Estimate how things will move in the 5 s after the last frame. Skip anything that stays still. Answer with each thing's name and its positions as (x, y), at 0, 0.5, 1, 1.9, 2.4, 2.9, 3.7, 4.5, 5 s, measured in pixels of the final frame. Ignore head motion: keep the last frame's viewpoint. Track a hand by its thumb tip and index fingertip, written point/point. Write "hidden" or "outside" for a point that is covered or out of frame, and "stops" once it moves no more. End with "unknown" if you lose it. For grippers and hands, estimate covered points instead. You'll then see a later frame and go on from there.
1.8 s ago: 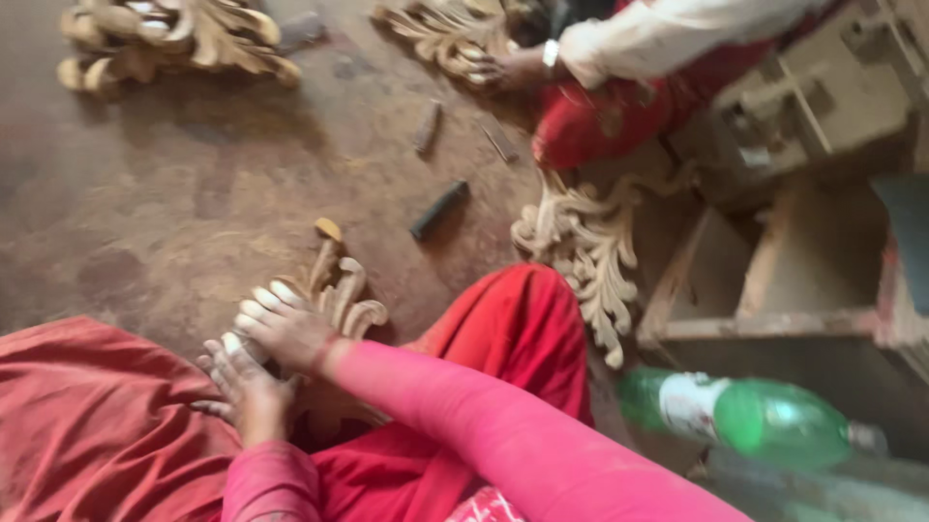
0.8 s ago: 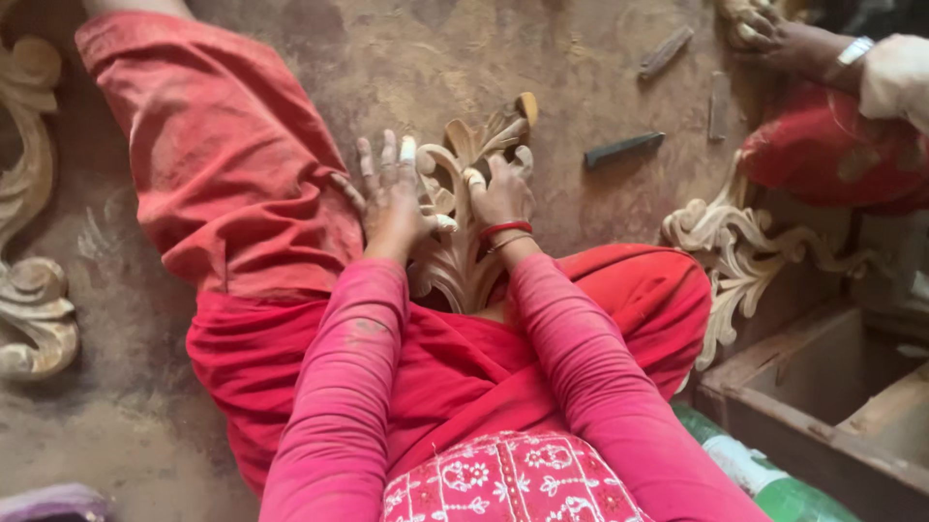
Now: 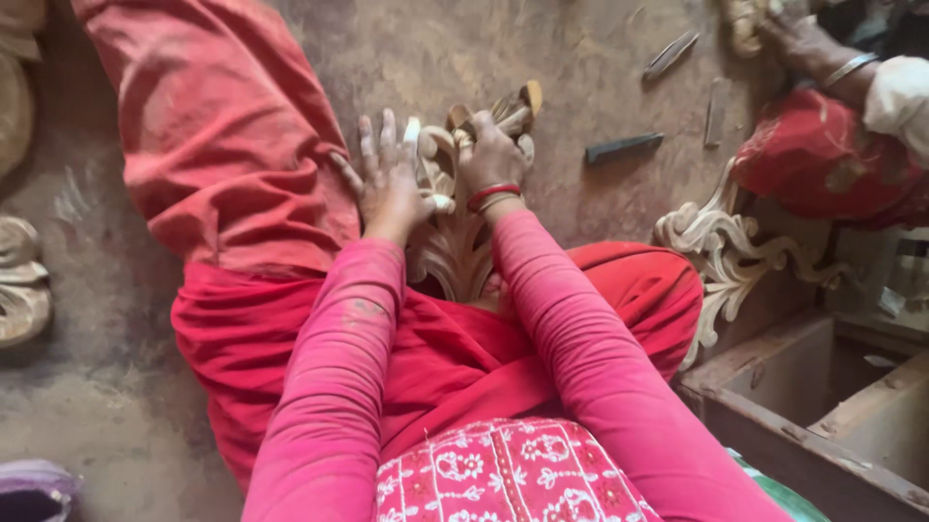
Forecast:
carved wooden leaf ornament with an orange-tipped stem: (459, 206) (466, 210) (467, 208) (467, 215) (459, 211) (461, 204) (464, 214) (477, 200) (472, 209)
small folded piece of gray sandpaper: (470, 130) (493, 161) (492, 163) hidden hidden hidden hidden hidden hidden
left hand: (453, 212)/(411, 128) (455, 210)/(414, 126) (456, 212)/(415, 128) (460, 212)/(424, 128) (455, 214)/(419, 131) (458, 212)/(421, 130) (458, 215)/(421, 136) (463, 212)/(426, 131) (466, 212)/(432, 131)
right hand: (466, 150)/(481, 137) (477, 155)/(498, 148) (473, 181)/(497, 152) (467, 156)/(462, 119) (473, 180)/(469, 145) (473, 179)/(479, 147) (469, 188)/(469, 152) (503, 194)/(498, 163) (482, 185)/(485, 152)

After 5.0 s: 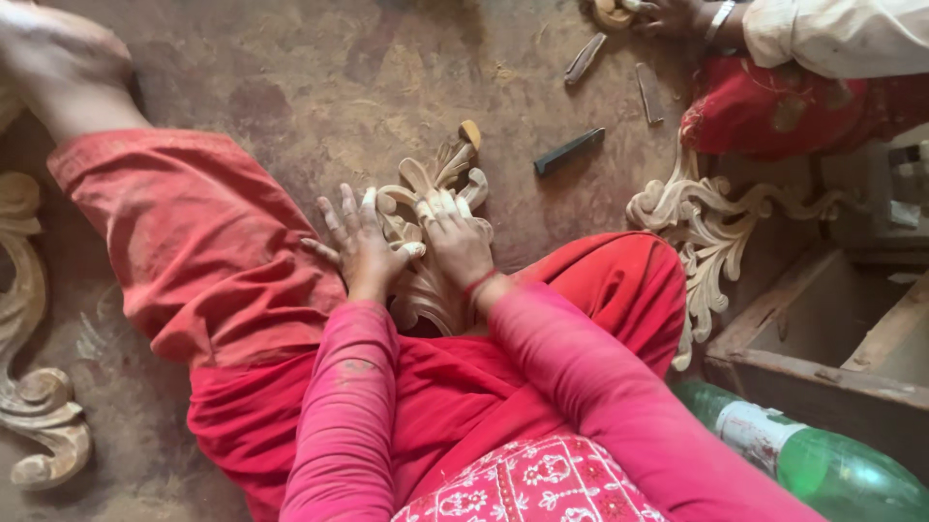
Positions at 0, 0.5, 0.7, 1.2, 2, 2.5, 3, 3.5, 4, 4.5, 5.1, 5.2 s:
carved wooden leaf ornament with an orange-tipped stem: (427, 244) (419, 237) (434, 249) (434, 242) (435, 248) (425, 241) (444, 263) (440, 253) (424, 261) (418, 252) stops
small folded piece of gray sandpaper: hidden hidden hidden hidden (459, 177) hidden hidden hidden (397, 261) (393, 207) (386, 185) (382, 178)
left hand: (422, 248)/(368, 188) (422, 249)/(374, 189) (423, 255)/(370, 194) (426, 250)/(372, 189) (425, 252)/(373, 188) (432, 242)/(385, 178) (437, 240)/(387, 182) (432, 245)/(382, 195) (389, 232)/(386, 224) (409, 202)/(394, 208) (399, 186)/(381, 186) (394, 180)/(376, 183)
right hand: (427, 220)/(418, 191) (412, 204)/(405, 171) (434, 169)/(418, 147) (433, 189)/(424, 158) (444, 179)/(460, 164) (426, 172)/(442, 166) (426, 179)/(442, 165) (439, 160)/(444, 173) (420, 261)/(425, 219) (403, 313)/(393, 295) stops

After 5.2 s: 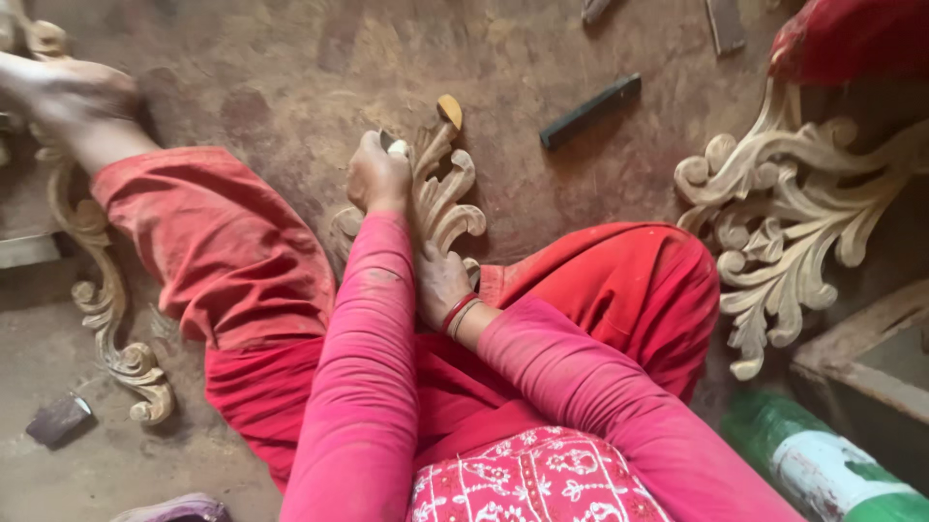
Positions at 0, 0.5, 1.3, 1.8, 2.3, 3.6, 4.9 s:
carved wooden leaf ornament with an orange-tipped stem: (430, 215) (428, 226) (429, 229) (424, 237) (407, 242) (386, 242) (400, 241)
small folded piece of gray sandpaper: (389, 142) (406, 189) (387, 185) (375, 182) (458, 239) hidden (425, 215)
left hand: (400, 143)/(385, 148) (417, 189)/(398, 195) (430, 181)/(417, 178) (383, 174)/(378, 181) (392, 242)/(341, 202) (410, 279)/(352, 226) (428, 277)/(349, 220)
right hand: (413, 281)/(410, 270) (456, 180)/(479, 156) (448, 184)/(464, 152) (451, 181)/(469, 151) (447, 220)/(450, 218) (383, 210)/(394, 199) (413, 224)/(417, 200)

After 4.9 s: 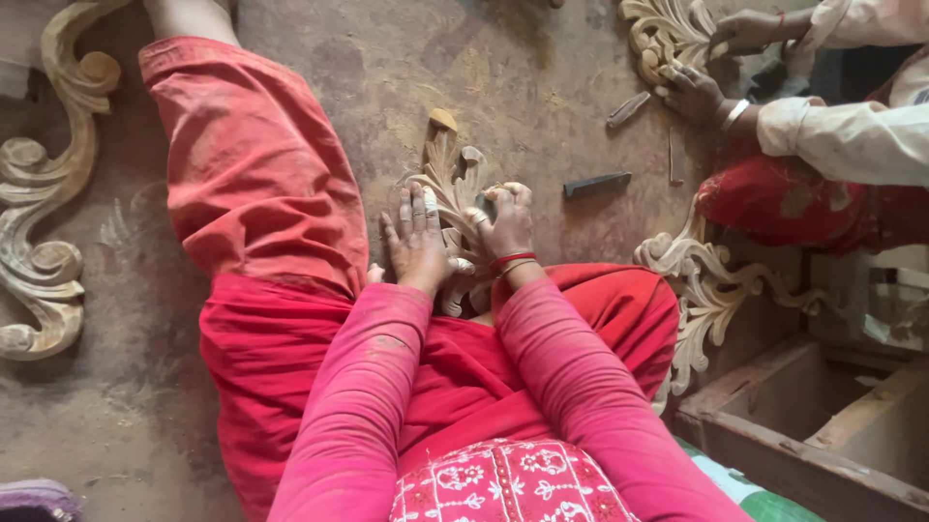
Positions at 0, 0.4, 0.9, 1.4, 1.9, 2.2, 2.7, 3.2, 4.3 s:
carved wooden leaf ornament with an orange-tipped stem: (459, 223) (460, 224) (452, 209) (450, 215) (452, 216) (452, 205) (444, 215) stops
small folded piece of gray sandpaper: (489, 209) (481, 199) (468, 179) (470, 182) (483, 209) (472, 213) (442, 173) (410, 130) hidden
left hand: (468, 262)/(419, 188) (470, 267)/(422, 188) (463, 264)/(424, 189) (460, 266)/(424, 190) (459, 241)/(420, 182) (426, 201)/(398, 163) (419, 200)/(403, 162) (426, 197)/(401, 163) (438, 213)/(399, 167)
right hand: (473, 213)/(489, 194) (471, 201)/(492, 190) (462, 188)/(476, 182) (464, 181)/(476, 176) (465, 214)/(485, 194) (478, 230)/(479, 198) (439, 161)/(440, 130) (423, 169)/(421, 136) (428, 178)/(434, 140)

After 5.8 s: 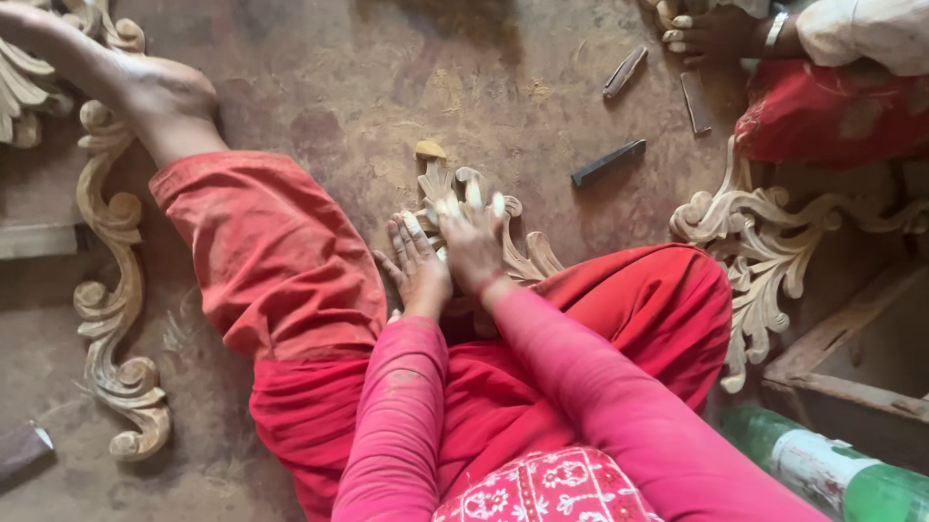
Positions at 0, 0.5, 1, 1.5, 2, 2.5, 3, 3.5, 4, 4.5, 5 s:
carved wooden leaf ornament with an orange-tipped stem: (456, 252) (458, 260) (487, 215) (491, 225) (492, 229) (487, 231) (488, 230) (483, 224) (483, 226) (465, 223) (464, 224)
small folded piece of gray sandpaper: hidden (431, 169) (463, 233) (461, 198) (463, 199) (462, 204) (456, 193) (450, 183) (438, 195) (425, 208) (466, 189)
left hand: (442, 250)/(402, 218) (449, 252)/(404, 221) (453, 209)/(453, 213) (473, 196)/(455, 202) (478, 196)/(457, 197) (471, 199)/(454, 206) (469, 193)/(453, 202) (464, 182)/(444, 192) (463, 158)/(449, 166) (404, 169)/(406, 176) (459, 212)/(418, 182)
right hand: (448, 228)/(435, 200) (430, 192)/(439, 174) (466, 217)/(464, 200) (507, 190)/(514, 169) (507, 192)/(515, 170) (502, 196)/(509, 174) (501, 192)/(507, 171) (499, 193)/(508, 169) (501, 192)/(508, 166) (485, 187)/(496, 162) (480, 227)/(473, 205)

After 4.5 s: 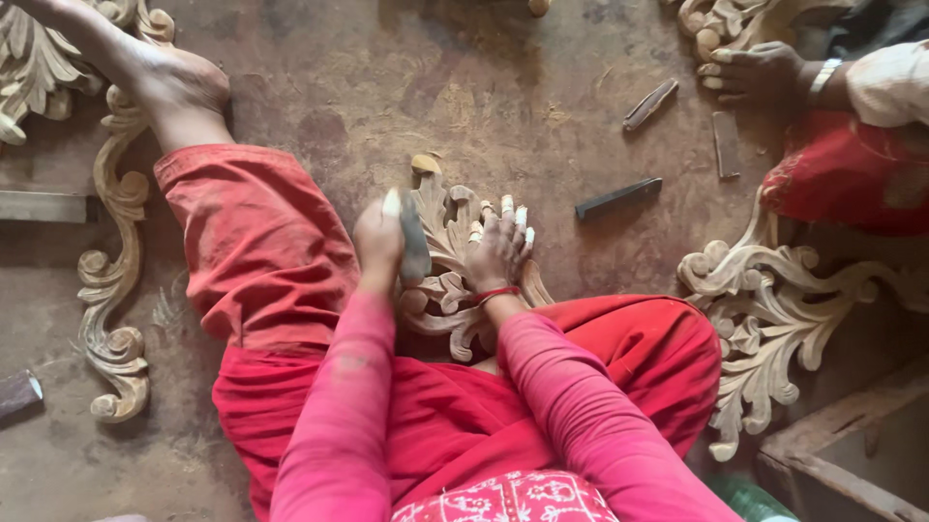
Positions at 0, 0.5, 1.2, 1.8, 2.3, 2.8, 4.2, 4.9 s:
carved wooden leaf ornament with an orange-tipped stem: (447, 261) (444, 263) (450, 259) (450, 267) (457, 267) (456, 256) (473, 268) (470, 264)
small folded piece of gray sandpaper: (411, 239) (456, 226) hidden hidden hidden hidden hidden hidden
left hand: (393, 198)/(396, 203) (442, 249)/(405, 213) (465, 280)/(423, 214) (471, 275)/(420, 211) (472, 271)/(428, 217) (480, 286)/(425, 218) (469, 256)/(433, 207) (446, 248)/(428, 211)
right hand: (474, 227)/(491, 203) (463, 267)/(459, 243) (450, 207)/(445, 178) (420, 188)/(412, 159) (422, 192)/(411, 160) (432, 185)/(427, 168) (436, 218)/(426, 195) (430, 225)/(422, 209)

